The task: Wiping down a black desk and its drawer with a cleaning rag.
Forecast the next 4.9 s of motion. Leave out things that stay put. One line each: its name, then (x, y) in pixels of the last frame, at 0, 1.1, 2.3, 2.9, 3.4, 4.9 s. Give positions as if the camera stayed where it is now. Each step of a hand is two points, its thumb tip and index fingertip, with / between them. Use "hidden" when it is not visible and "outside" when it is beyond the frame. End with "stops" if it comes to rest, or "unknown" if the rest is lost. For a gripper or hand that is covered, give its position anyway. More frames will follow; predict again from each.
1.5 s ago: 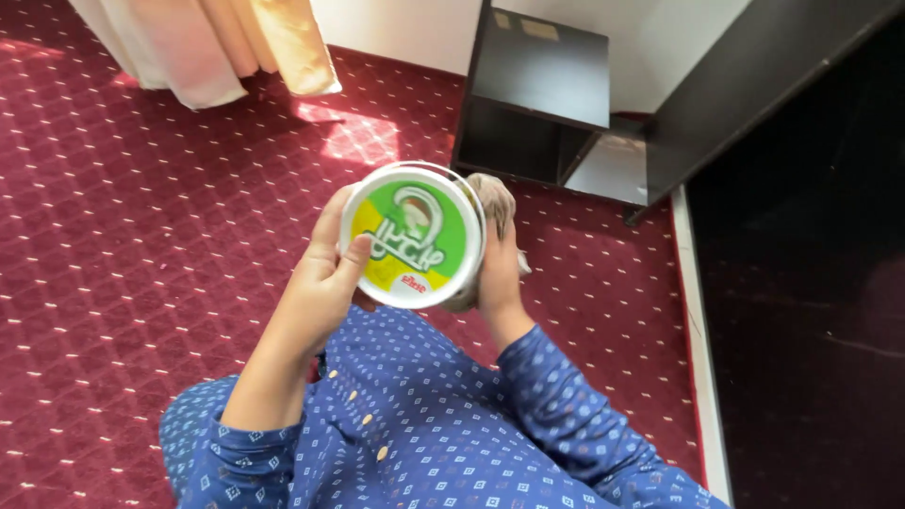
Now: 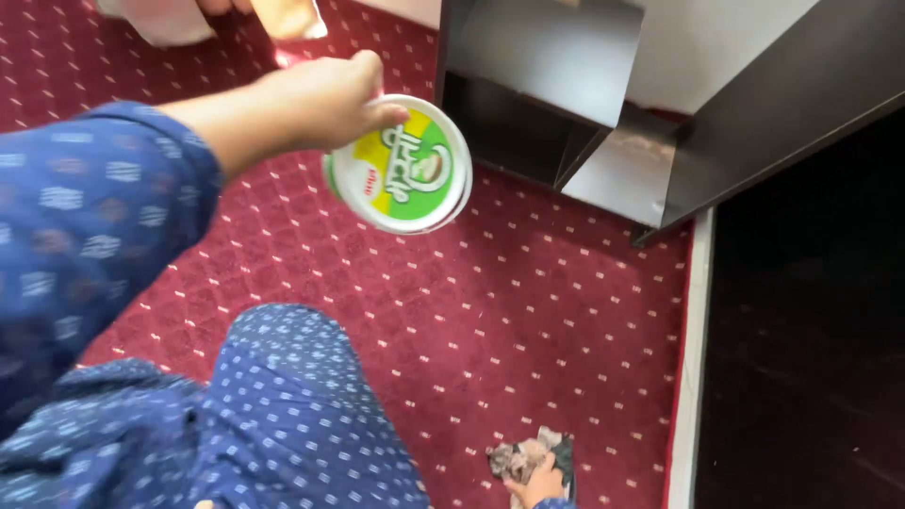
green and yellow plastic tub with white rim: (402, 164) (408, 231) (411, 231) (417, 235) (419, 232) (426, 227)
beige and gray cleaning rag: (530, 461) (391, 206) (399, 217) (410, 211) (397, 203) (453, 213)
left hand: (401, 116)/(364, 94) (381, 239)/(380, 233) (386, 198)/(392, 209) (389, 206)/(401, 218) (395, 215)/(395, 222) (410, 219)/(406, 222)
right hand: (512, 484)/(553, 454) (380, 213)/(370, 188) (386, 223)/(382, 194) (403, 217)/(413, 191) (396, 210)/(411, 173) (461, 214)/(479, 191)

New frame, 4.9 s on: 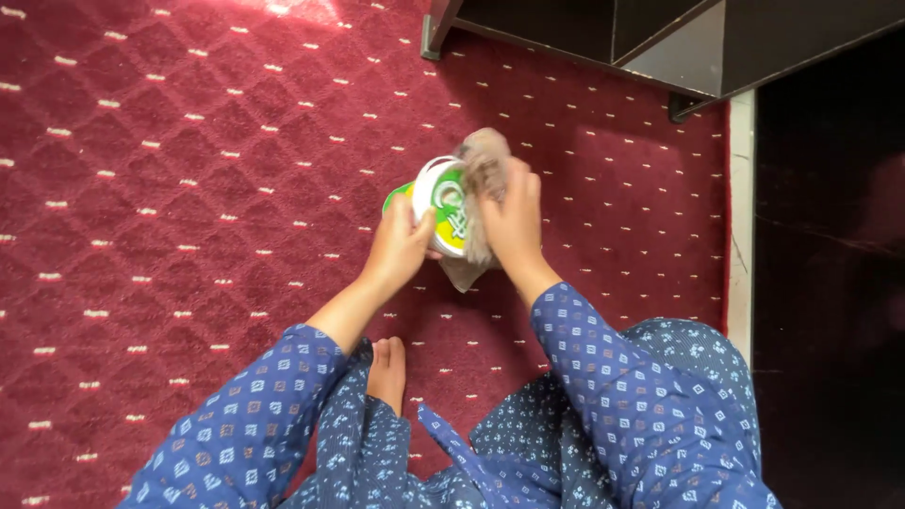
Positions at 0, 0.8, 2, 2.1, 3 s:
green and yellow plastic tub with white rim: (440, 206) (527, 20) (496, 14) (492, 28) (492, 28)
beige and gray cleaning rag: (482, 191) (545, 232) (542, 243) (540, 240) (436, 245)
left hand: (426, 208)/(417, 208) (498, 26)/(505, 42) (516, 26)/(501, 41) (515, 94)/(496, 105) (355, 348)/(328, 314)
right hand: (493, 191)/(514, 158) (504, 257)/(550, 216) (500, 268)/(549, 224) (498, 267)/(546, 224) (428, 280)/(436, 238)

